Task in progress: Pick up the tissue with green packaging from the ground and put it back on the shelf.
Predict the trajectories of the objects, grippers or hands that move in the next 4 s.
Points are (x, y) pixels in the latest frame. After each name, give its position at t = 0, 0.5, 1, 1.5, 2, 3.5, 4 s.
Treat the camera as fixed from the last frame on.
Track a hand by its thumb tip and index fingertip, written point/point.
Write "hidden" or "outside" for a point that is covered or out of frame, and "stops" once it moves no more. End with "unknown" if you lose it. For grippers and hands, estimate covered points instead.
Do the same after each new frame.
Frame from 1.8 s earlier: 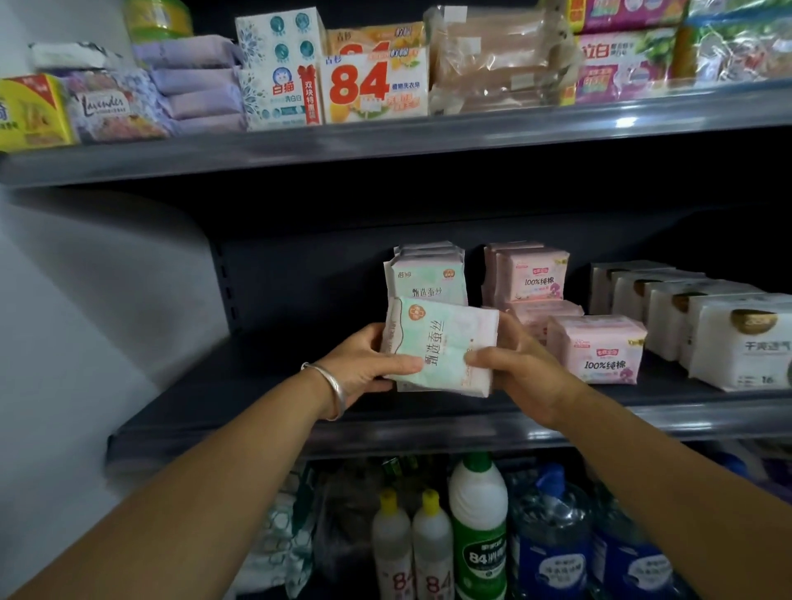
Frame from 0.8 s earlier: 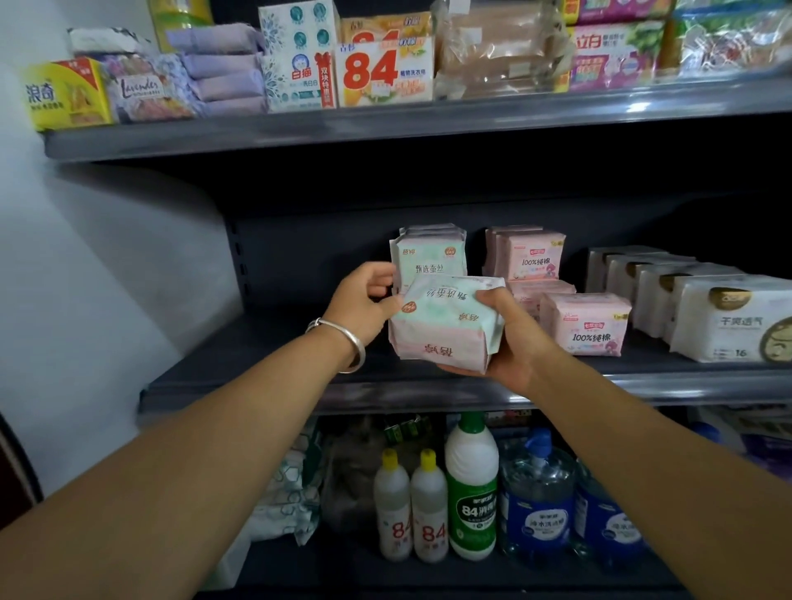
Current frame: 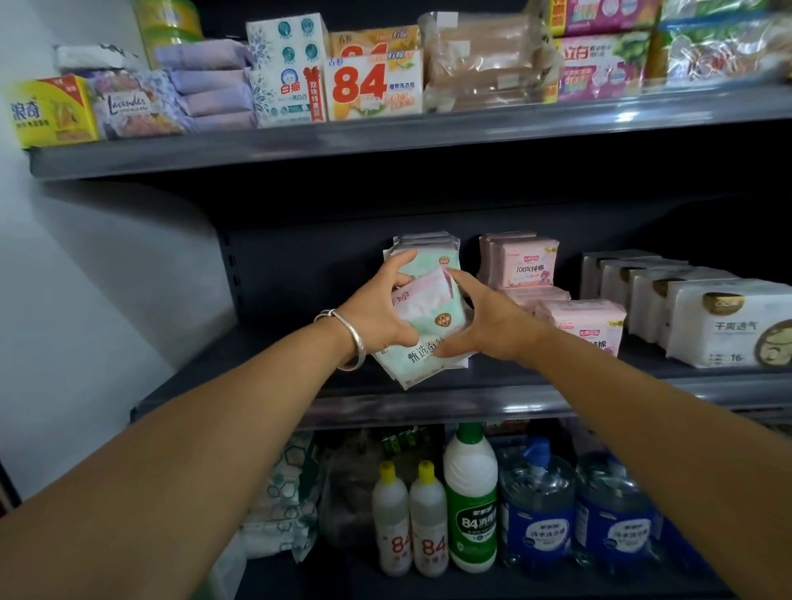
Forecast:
green and pink tissue pack: (423, 329) (430, 349) (431, 352) (426, 350) (420, 357) hidden hidden
left hand: (417, 338)/(418, 252) (410, 371)/(394, 332) (411, 368)/(394, 317) (421, 364)/(404, 330) (405, 323)/(413, 327) outside outside
right hand: (433, 357)/(429, 277) (433, 366)/(451, 339) (436, 363)/(453, 334) (432, 369)/(445, 345) (426, 370)/(438, 346) outside outside

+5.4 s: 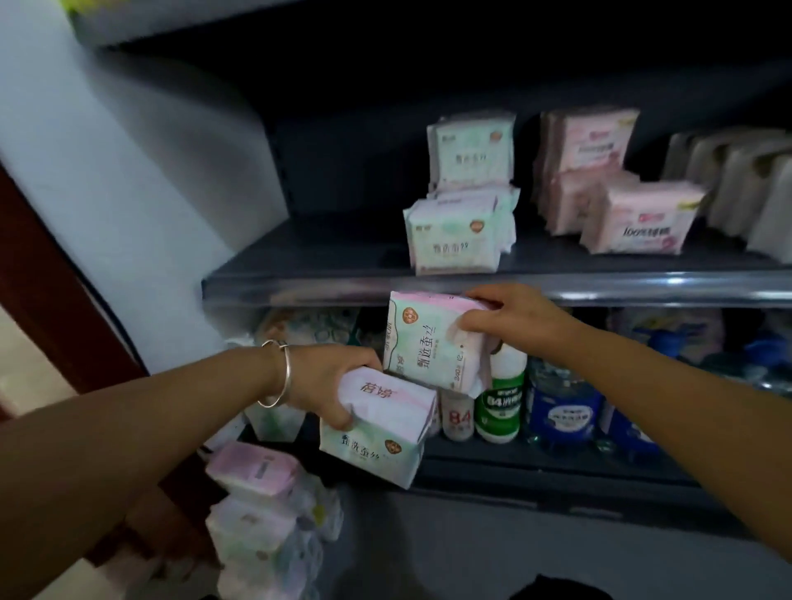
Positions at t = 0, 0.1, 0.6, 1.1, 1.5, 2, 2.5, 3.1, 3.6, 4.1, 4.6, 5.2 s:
green and pink tissue pack: (377, 427) (378, 400) (298, 291) (264, 299) (267, 247) (266, 165) (284, 161) (358, 105) (449, 96) (459, 121) (452, 113) (376, 46)
green and pink tissue pack: (436, 341) (441, 313) (408, 251) (396, 256) (406, 213) (437, 159) (442, 156) (518, 151) (559, 155) (558, 173) (562, 160) (491, 143)
left hand: (348, 422)/(378, 385) (348, 400)/(379, 362) (318, 318)/(350, 280) (296, 315)/(330, 280) (298, 277)/(334, 238) (315, 214)/(329, 177) (328, 196)/(338, 168) (390, 149)/(391, 115) (454, 139)/(458, 102) (463, 171)/(459, 123) (454, 169)/(445, 109) (479, 144)/(458, 144)
right hand: (456, 317)/(450, 299) (464, 281)/(458, 271) (445, 215)/(436, 229) (420, 226)/(417, 237) (429, 188)/(425, 192) (471, 139)/(459, 157) (464, 145)/(458, 154) (536, 136)/(535, 143) (581, 147)/(574, 151) (579, 166)/(576, 165) (584, 152)/(575, 154) (496, 154)/(499, 155)

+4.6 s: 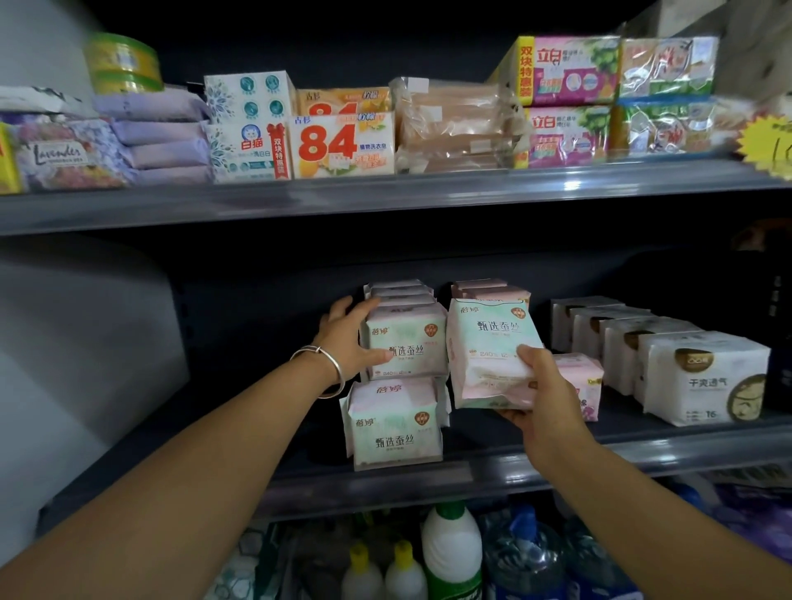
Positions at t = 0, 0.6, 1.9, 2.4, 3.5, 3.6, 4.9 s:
green and pink tissue pack: (495, 353) (433, 345) (388, 316) (386, 288) (378, 301) (382, 302) (401, 264)
left hand: (391, 352)/(377, 294) (428, 358)/(399, 340) (362, 332)/(365, 272) (373, 331)/(368, 236) (358, 274)/(353, 273) (379, 317)/(368, 306) (360, 270)/(367, 274)
right hand: (514, 349)/(505, 348) (441, 358)/(438, 349) (419, 323)/(419, 307) (407, 290)/(407, 289) (384, 328)/(390, 320) (380, 329)/(377, 328) (407, 271)/(411, 263)

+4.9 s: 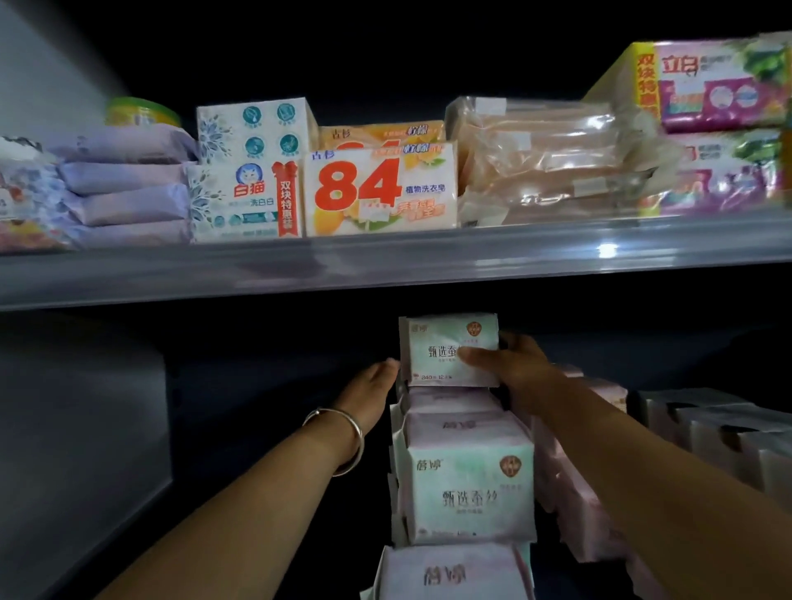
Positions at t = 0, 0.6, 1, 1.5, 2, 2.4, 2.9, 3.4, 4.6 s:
left hand: (394, 357)/(402, 359) (393, 366)/(405, 368) (396, 360)/(411, 364) (392, 369)/(408, 371) (343, 480)/(351, 446) outside unknown
right hand: (457, 359)/(461, 346) (457, 354)/(457, 344) (455, 353)/(459, 344) (455, 365)/(462, 357) (570, 464)/(541, 426) outside unknown

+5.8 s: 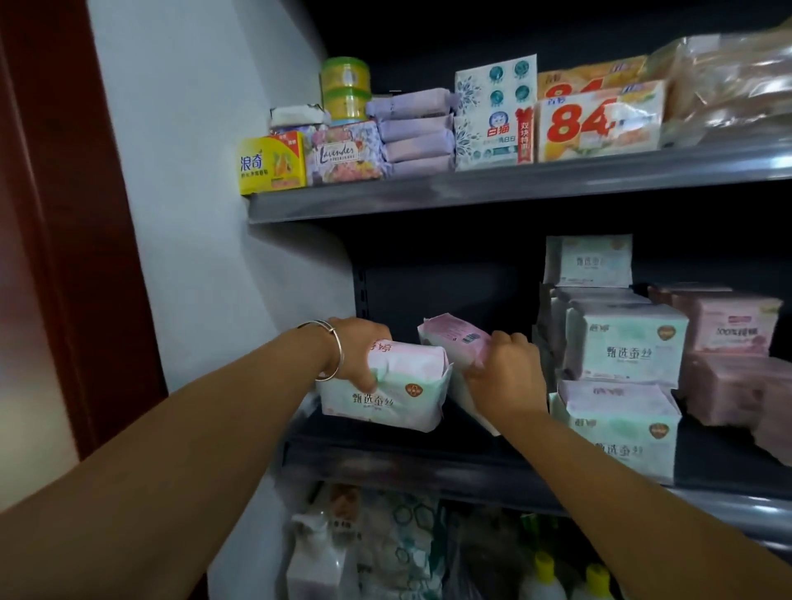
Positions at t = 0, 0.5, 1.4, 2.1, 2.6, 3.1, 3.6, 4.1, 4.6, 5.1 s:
long green and pink tissue pack: (460, 365) (469, 347) (480, 357) (478, 367) (442, 344) (422, 324) (430, 345) (427, 364) (423, 356) (428, 357)
long green and pink tissue pack: (385, 385) (402, 362) (408, 354) (428, 339) (425, 321) stops
left hand: (375, 392)/(388, 356) (398, 363)/(409, 334) (408, 359)/(414, 326) (432, 342)/(423, 313) (430, 343)/(437, 354) (398, 351)/(389, 316) (395, 323)/(387, 318) (400, 368)/(414, 310) (403, 364)/(398, 339) (388, 373)/(385, 357)
right hand: (479, 361)/(490, 350) (475, 353)/(495, 336) (480, 361)/(507, 342) (479, 362)/(501, 343) (450, 345)/(459, 345) (429, 334)/(452, 327) (447, 343)/(446, 343) (409, 324)/(414, 317) (425, 368)/(445, 348) (433, 361)/(455, 350)

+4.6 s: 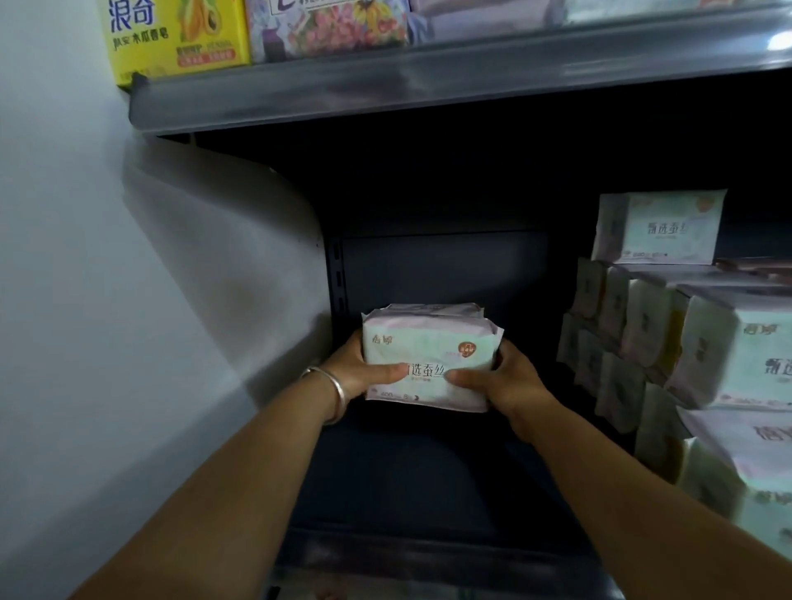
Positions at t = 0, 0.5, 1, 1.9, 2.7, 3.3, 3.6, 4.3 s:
left hand: (411, 377)/(398, 340) (382, 384)/(375, 361) (362, 393)/(368, 376) outside outside outside outside outside
right hand: (444, 382)/(465, 350) (442, 366)/(468, 349) (477, 381)/(478, 356) outside outside outside outside outside

